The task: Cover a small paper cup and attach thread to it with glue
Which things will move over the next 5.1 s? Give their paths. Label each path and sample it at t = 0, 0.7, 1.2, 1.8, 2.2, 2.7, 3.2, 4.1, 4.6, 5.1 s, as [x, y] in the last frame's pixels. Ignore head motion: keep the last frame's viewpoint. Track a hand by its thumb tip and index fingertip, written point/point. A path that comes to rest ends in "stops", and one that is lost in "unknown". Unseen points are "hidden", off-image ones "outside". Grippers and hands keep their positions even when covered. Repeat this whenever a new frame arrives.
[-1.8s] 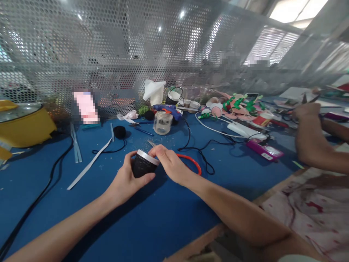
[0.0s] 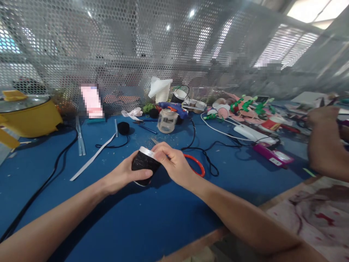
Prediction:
small paper cup wrapped in black: [146, 164] [148, 163] [145, 160] [143, 161] [143, 161] [140, 158] [140, 158] [144, 150] stops
left hand: [154, 170]/[152, 155] [153, 176]/[143, 145] [154, 172]/[144, 149] [153, 173]/[141, 139] [152, 175]/[143, 141] [151, 172]/[144, 148] [152, 172]/[142, 150] [121, 116]/[120, 112] unknown
right hand: [157, 150]/[155, 159] [155, 149]/[156, 164] [152, 155]/[156, 164] [149, 160]/[156, 166] [147, 161]/[153, 165] [144, 161]/[151, 167] [141, 163]/[149, 167] [157, 147]/[154, 144] [155, 147]/[153, 145] [155, 144]/[153, 146]

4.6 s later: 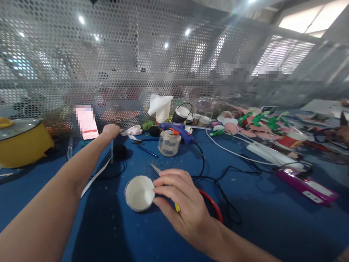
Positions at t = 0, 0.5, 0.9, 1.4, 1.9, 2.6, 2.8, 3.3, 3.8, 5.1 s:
thin silver wire thread: hidden hidden hidden [102, 221] [150, 187] outside outside outside outside outside
right hand: [157, 197]/[154, 195] [157, 192]/[154, 195] [160, 189]/[157, 192] [202, 185]/[181, 166] [197, 152]/[195, 153] [155, 252]/[160, 247] [152, 239]/[157, 237] [154, 231]/[159, 231] [153, 237]/[154, 239] [152, 248]/[152, 256]

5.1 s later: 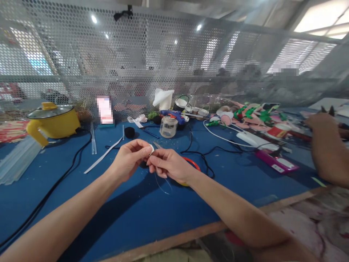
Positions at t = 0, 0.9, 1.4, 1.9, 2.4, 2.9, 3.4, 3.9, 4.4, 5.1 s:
thin silver wire thread: [162, 182] [162, 184] [161, 184] [159, 183] [160, 180] [144, 152] [145, 151] [144, 149] [140, 146] [140, 145]
left hand: [153, 148]/[148, 151] [153, 148]/[149, 149] [153, 148]/[149, 149] [152, 148]/[148, 148] [153, 148]/[149, 150] [142, 136]/[136, 138] [140, 134]/[135, 136] [134, 129]/[129, 132] [126, 125]/[122, 128] [127, 126]/[123, 127]
right hand: [149, 158]/[148, 164] [149, 155]/[149, 163] [150, 154]/[148, 162] [150, 153]/[146, 161] [149, 154]/[147, 161] [152, 150]/[145, 163] [151, 153]/[152, 161] [151, 155]/[152, 163] [151, 156]/[151, 162] [150, 159]/[151, 164]

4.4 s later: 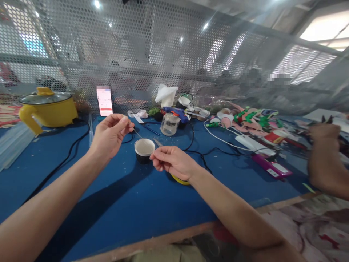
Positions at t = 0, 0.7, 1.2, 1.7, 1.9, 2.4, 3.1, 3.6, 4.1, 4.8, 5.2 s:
small paper cup wrapped in black: [145, 151] [145, 151] [145, 151] [145, 151] [145, 151] [145, 151] [145, 151] [145, 151] [139, 139] [140, 137] [140, 137]
thin silver wire thread: [142, 140] [142, 140] [143, 153] [150, 155] [147, 151] hidden hidden hidden hidden [149, 141] [138, 158]
blue-handled pliers: [150, 129] [150, 129] [150, 129] [150, 129] [150, 129] [147, 120] [134, 71] [165, 142] [162, 152] [161, 145] [160, 150]
left hand: [129, 118]/[125, 120] [129, 118]/[125, 120] [134, 131]/[132, 121] [148, 157]/[145, 167] [144, 150]/[142, 155] [144, 155]/[141, 158] [130, 124]/[128, 118] [147, 159]/[142, 157] [139, 141]/[137, 136] [148, 143]/[151, 153] [148, 148]/[150, 159]
right hand: [153, 152]/[152, 158] [152, 154]/[152, 160] [149, 159]/[150, 164] [153, 148]/[153, 156] [150, 124]/[150, 129] unknown

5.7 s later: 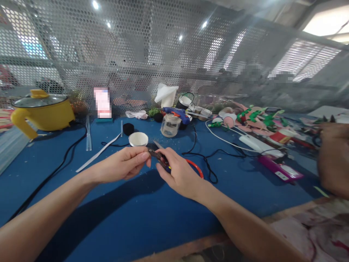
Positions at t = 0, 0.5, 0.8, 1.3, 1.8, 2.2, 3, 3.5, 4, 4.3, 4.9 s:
thin silver wire thread: [136, 162] [136, 162] [136, 162] [133, 163] [134, 164] [132, 172] [131, 174] [134, 167] [138, 164] [137, 166] [137, 167]
left hand: [149, 154]/[148, 166] [149, 154]/[146, 167] [149, 154]/[145, 167] [149, 153]/[146, 166] [146, 152]/[147, 164] [147, 158]/[144, 169] [148, 156]/[147, 162] [149, 153]/[147, 160] stops
right hand: [158, 165]/[153, 155] [158, 165]/[154, 158] [158, 165]/[155, 160] [158, 164]/[157, 162] [158, 164]/[156, 154] [158, 167]/[156, 162] [157, 165]/[155, 156] [157, 165]/[156, 158] [158, 163]/[157, 161] [156, 163]/[156, 157] [158, 162]/[158, 163]

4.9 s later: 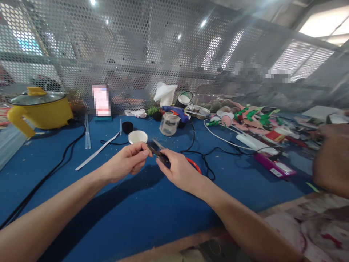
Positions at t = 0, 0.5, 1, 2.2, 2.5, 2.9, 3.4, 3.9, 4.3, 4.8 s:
thin silver wire thread: [136, 164] [133, 167] [130, 174] [131, 173] [125, 173] [127, 173] [129, 172] [135, 174] [141, 174] [137, 173]
left hand: [150, 150]/[149, 156] [148, 147]/[147, 155] [148, 148]/[150, 156] [150, 151]/[147, 153] [147, 152]/[147, 156] [142, 159]/[149, 157] [144, 160]/[146, 159] [148, 154]/[149, 158] [152, 153]/[147, 158] [148, 153]/[143, 160]

